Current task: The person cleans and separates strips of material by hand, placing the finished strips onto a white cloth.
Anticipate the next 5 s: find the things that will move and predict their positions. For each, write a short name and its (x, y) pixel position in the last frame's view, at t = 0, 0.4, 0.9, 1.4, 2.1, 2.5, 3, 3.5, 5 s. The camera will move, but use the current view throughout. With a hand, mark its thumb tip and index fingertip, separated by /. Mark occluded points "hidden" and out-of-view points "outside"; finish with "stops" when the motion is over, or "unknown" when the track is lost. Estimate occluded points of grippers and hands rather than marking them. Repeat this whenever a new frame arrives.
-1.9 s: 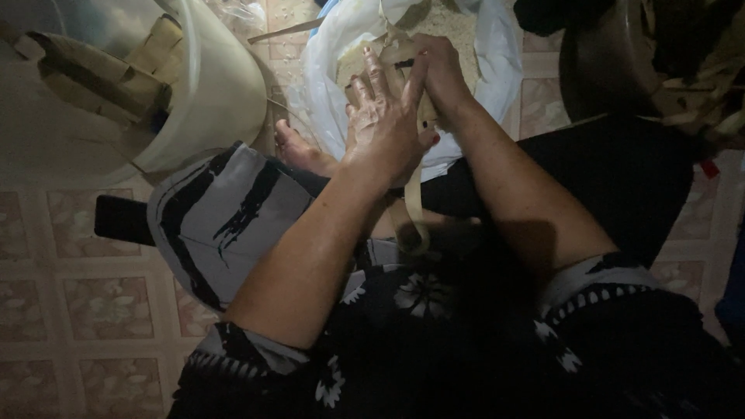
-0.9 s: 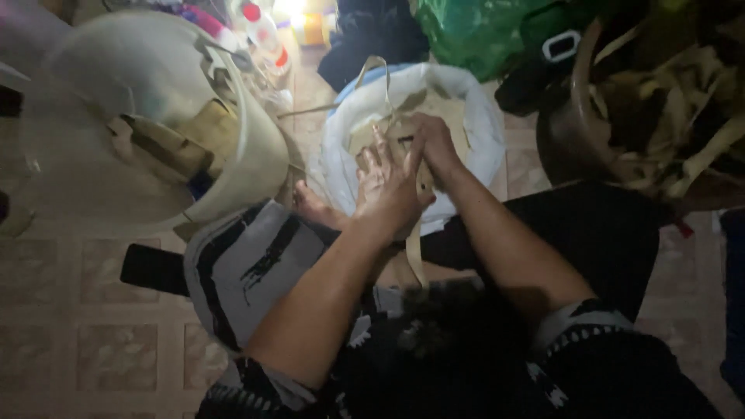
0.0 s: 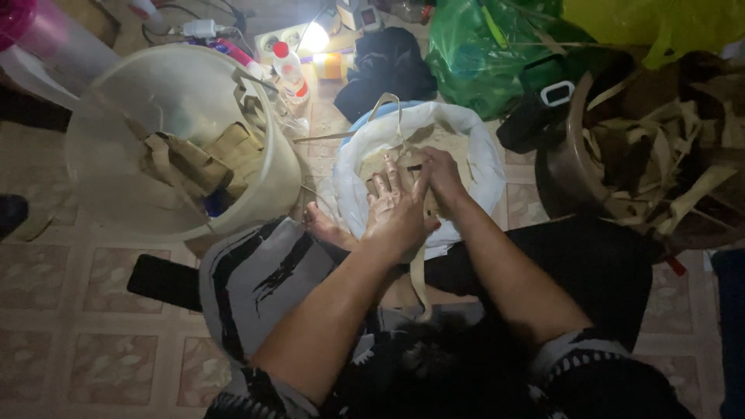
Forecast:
left hand: (439, 223)/(426, 165) (437, 223)/(424, 163) (439, 221)/(421, 160) (439, 222)/(420, 164) (438, 220)/(418, 159) (439, 217)/(419, 155) (441, 218)/(418, 156) (438, 216)/(414, 154) (435, 216)/(404, 151)
right hand: (421, 156)/(413, 165) (426, 148)/(414, 154) (429, 149)/(414, 145) (420, 161)/(413, 159) (414, 162)/(411, 158) (430, 148)/(417, 139) (434, 143)/(425, 133) (412, 151)/(410, 149) (425, 156)/(425, 151)

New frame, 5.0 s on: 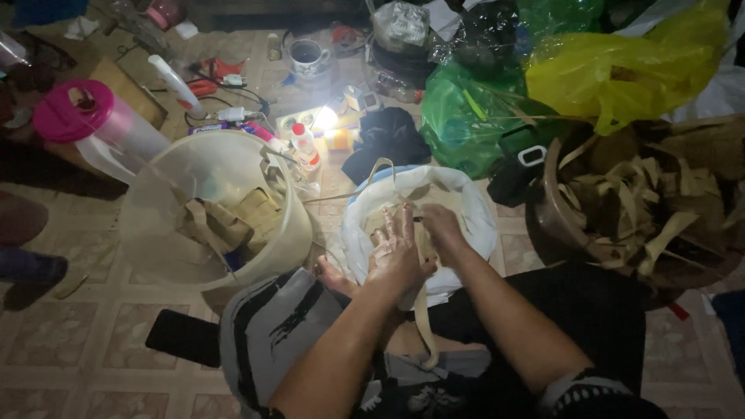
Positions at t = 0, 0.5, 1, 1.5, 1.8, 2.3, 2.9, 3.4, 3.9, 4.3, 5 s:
right hand: (422, 213)/(422, 209) (419, 206)/(408, 201) (429, 208)/(420, 203) (433, 209)/(433, 202) (439, 226)/(424, 203) (439, 200)/(443, 196) (429, 200)/(420, 196) (420, 208)/(416, 207) (427, 212)/(427, 201) (424, 224)/(417, 200) (407, 207)/(404, 207)

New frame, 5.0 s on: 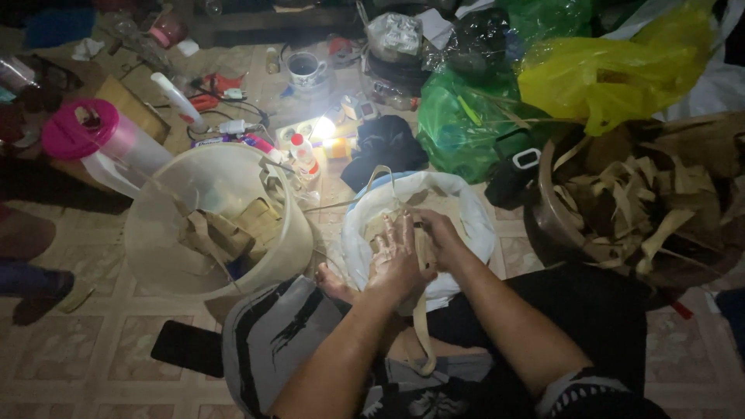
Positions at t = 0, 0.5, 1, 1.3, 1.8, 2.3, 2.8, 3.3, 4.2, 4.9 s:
right hand: (405, 210)/(402, 210) (425, 211)/(423, 204) (418, 206)/(406, 206) (423, 208)/(419, 206) (418, 202)/(410, 202) (416, 205)/(409, 206) (415, 207)/(408, 214) stops

